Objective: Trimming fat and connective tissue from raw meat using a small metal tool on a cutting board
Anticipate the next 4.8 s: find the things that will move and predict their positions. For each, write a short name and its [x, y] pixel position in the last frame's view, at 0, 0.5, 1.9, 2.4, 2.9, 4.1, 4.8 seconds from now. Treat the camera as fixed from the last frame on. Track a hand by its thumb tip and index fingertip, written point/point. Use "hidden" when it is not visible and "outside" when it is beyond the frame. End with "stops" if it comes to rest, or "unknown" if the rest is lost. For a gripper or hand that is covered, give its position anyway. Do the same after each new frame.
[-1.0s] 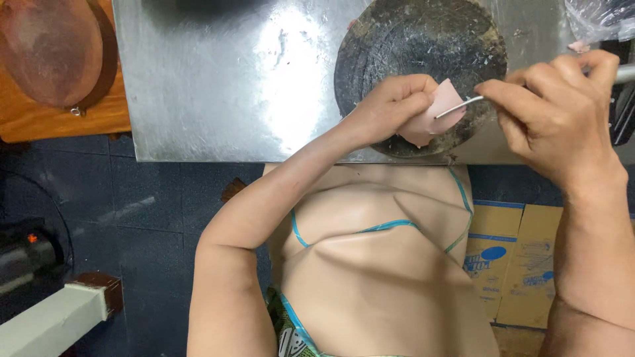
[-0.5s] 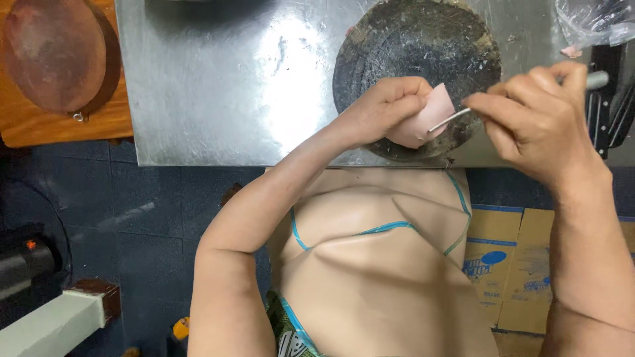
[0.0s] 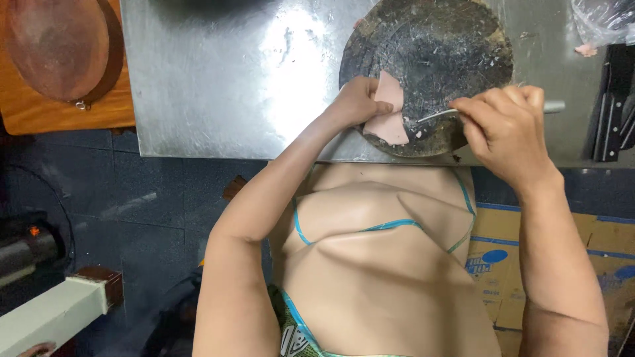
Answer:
pale pink piece of raw meat: [388, 109] [404, 118] [401, 120] [395, 103] [402, 112] [398, 105] [373, 83]
slim silver metal trimming tool: [491, 109] [456, 103] [489, 102] [483, 109] [465, 88] [497, 126] [405, 49]
left hand: [393, 108]/[382, 95] [403, 99]/[408, 109] [417, 82]/[427, 117] [406, 60]/[421, 94] [413, 73]/[421, 106] [406, 109]/[398, 114] [337, 72]/[346, 71]
right hand: [463, 112]/[453, 108] [432, 110]/[421, 107] [463, 109]/[444, 111] [456, 115]/[443, 113] [448, 88]/[425, 90] [476, 127]/[464, 123] [394, 55]/[376, 56]

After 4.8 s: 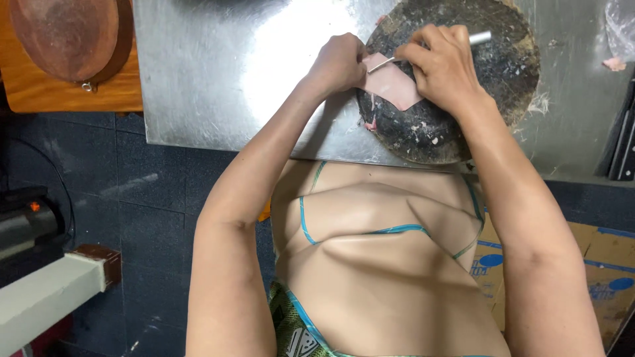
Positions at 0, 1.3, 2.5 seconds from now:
pale pink piece of raw meat: [390, 82] [381, 73] [444, 108]
slim silver metal trimming tool: [429, 50] [435, 67] [548, 62]
left hand: [355, 68]/[363, 67] [367, 45]/[365, 55] [443, 82]/[438, 108]
right hand: [416, 55]/[397, 55] [415, 70]/[405, 69] [513, 77]/[468, 84]

